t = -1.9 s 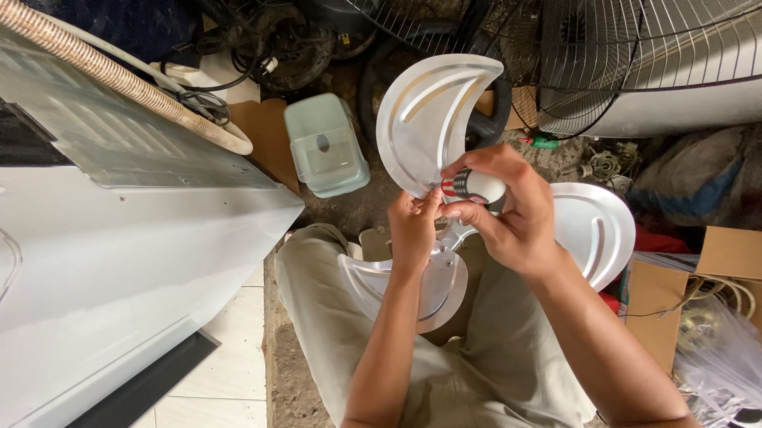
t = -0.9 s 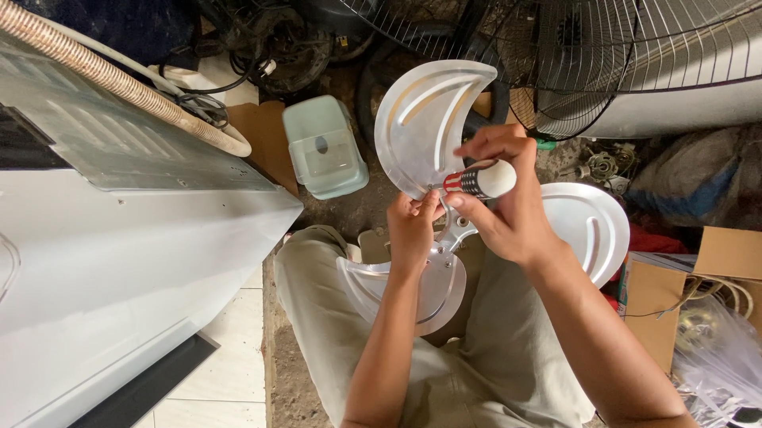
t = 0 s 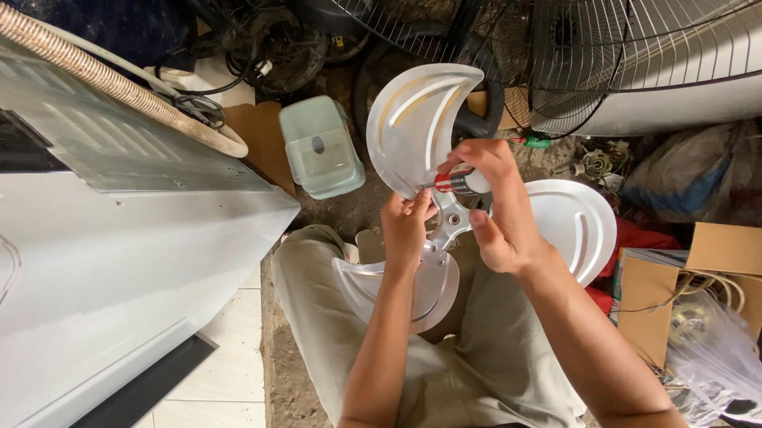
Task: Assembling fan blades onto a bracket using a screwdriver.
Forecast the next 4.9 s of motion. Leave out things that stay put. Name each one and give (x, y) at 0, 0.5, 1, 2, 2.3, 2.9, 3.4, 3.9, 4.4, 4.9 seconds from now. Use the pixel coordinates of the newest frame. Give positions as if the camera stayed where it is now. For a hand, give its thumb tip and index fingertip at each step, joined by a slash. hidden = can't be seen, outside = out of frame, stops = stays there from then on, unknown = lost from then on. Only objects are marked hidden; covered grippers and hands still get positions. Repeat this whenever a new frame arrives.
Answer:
screwdriver with red, white and black handle: (457, 182) (439, 171) (465, 174) (495, 193) (477, 196) (455, 195) (463, 195) (464, 185) (463, 187) (468, 176)
left hand: (425, 197)/(420, 186) (423, 194)/(421, 181) (442, 190)/(427, 184) (434, 192)/(420, 186) (435, 194)/(420, 189) (432, 196)/(418, 189) stops
right hand: (474, 211)/(455, 150) (435, 183)/(436, 146) (475, 186)/(490, 148) (510, 213)/(532, 183) (487, 213)/(508, 184) (468, 206)/(450, 173) (478, 213)/(439, 187) (484, 193)/(461, 161) (470, 205)/(456, 164) (448, 180)/(462, 149)

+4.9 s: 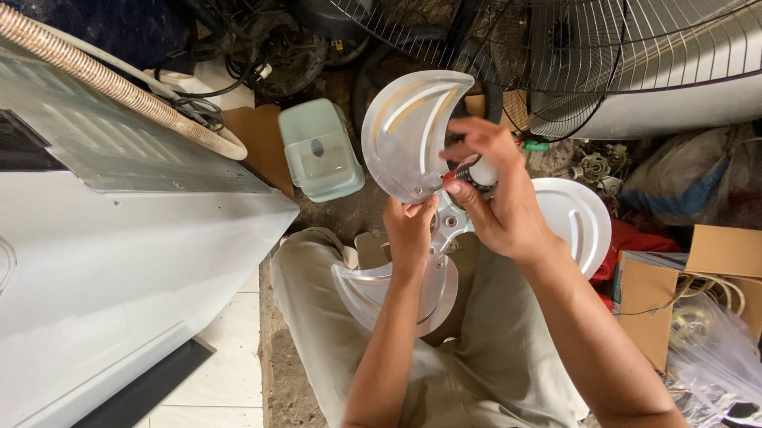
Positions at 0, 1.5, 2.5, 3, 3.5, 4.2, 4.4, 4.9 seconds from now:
silver three-blade fan propeller: (449, 221) (449, 223) (368, 230) (368, 200) (372, 183) (394, 150) (407, 148) (426, 144)
screwdriver with red, white and black handle: (467, 171) (456, 179) (490, 119) (453, 146) (407, 192) (444, 170) (455, 170) (482, 161)
left hand: (435, 199)/(417, 188) (431, 197)/(416, 187) (353, 203)/(340, 197) (358, 200)/(339, 192) (370, 176)/(361, 175) (364, 167)/(375, 169) (392, 161)/(393, 137) (438, 161)/(437, 128)
right hand: (447, 176)/(461, 144) (442, 189)/(448, 157) (481, 124)/(496, 96) (434, 142)/(442, 121) (403, 198)/(397, 185) (432, 177)/(426, 164) (430, 176)/(430, 166) (454, 170)/(458, 162)

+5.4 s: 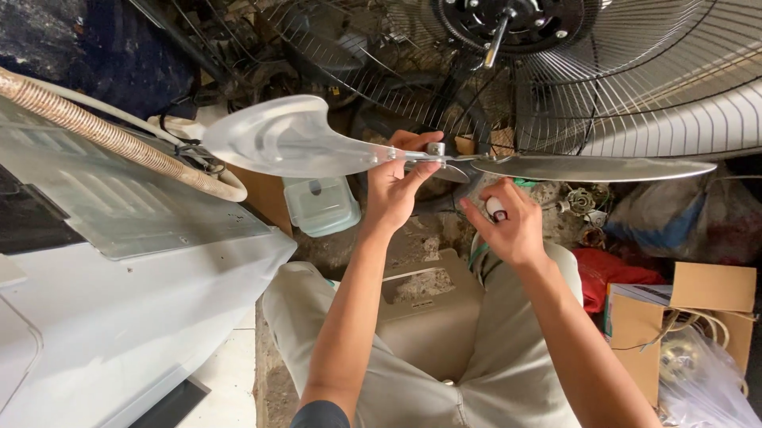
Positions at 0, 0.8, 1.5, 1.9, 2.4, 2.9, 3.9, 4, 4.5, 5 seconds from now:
silver three-blade fan propeller: (436, 155) (490, 82) (481, 98) (481, 105) (491, 87) (491, 91) (495, 78) (495, 74) (491, 85) (488, 90)
screwdriver with red, white and black handle: (495, 210) (628, 196) (573, 175) (536, 164) (553, 168) (587, 93) outside outside outside outside
left hand: (441, 162)/(440, 135) (492, 95)/(495, 85) (482, 87)/(482, 73) (493, 83)/(483, 75) (492, 74)/(478, 66) (487, 78)/(490, 51) (491, 75)/(493, 59) (492, 73)/(491, 54) (489, 78)/(490, 67) (488, 78)/(489, 70)
right hand: (461, 201)/(480, 197) (594, 179)/(597, 182) (536, 170)/(537, 173) (493, 153)/(497, 163) (517, 155)/(514, 165) (591, 126)/(634, 58) outside outside outside outside

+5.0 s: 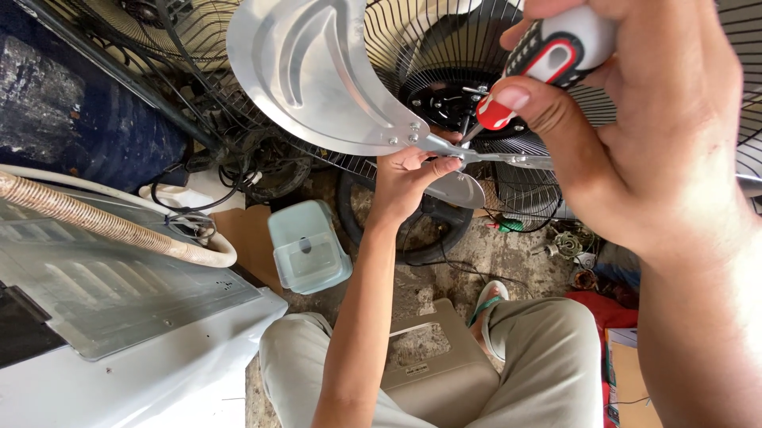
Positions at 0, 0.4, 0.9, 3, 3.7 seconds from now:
silver three-blade fan propeller: (464, 155) (467, 152) (467, 156) (467, 185) (387, 212)
screwdriver with red, white and black handle: (536, 68) (525, 58) (478, 71) (498, 110) (342, 273)
left hand: (456, 166)/(457, 157) (457, 167)/(457, 154) (460, 170)/(458, 154) (458, 162)/(464, 143) (325, 281)/(341, 277)
right hand: (504, 74)/(546, 16) (491, 70)/(526, 11) (461, 48)/outside (569, 41)/(566, 52) (373, 253)/(376, 253)

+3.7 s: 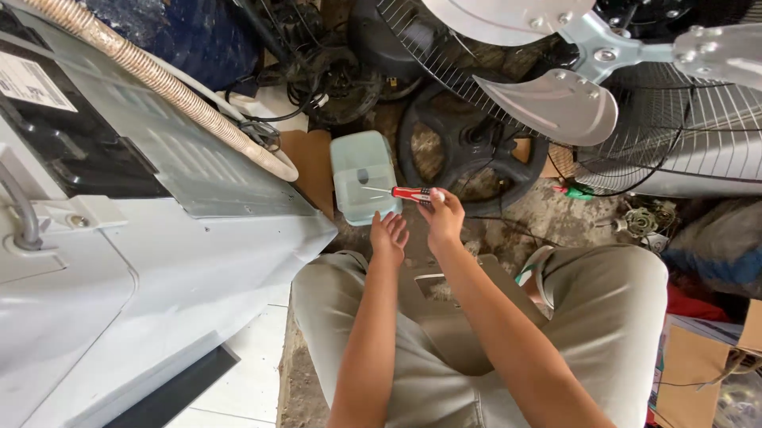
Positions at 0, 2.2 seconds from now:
screwdriver with red, white and black handle: (412, 194) (364, 172)
left hand: (378, 212)/(393, 212) (382, 241)/(394, 233)

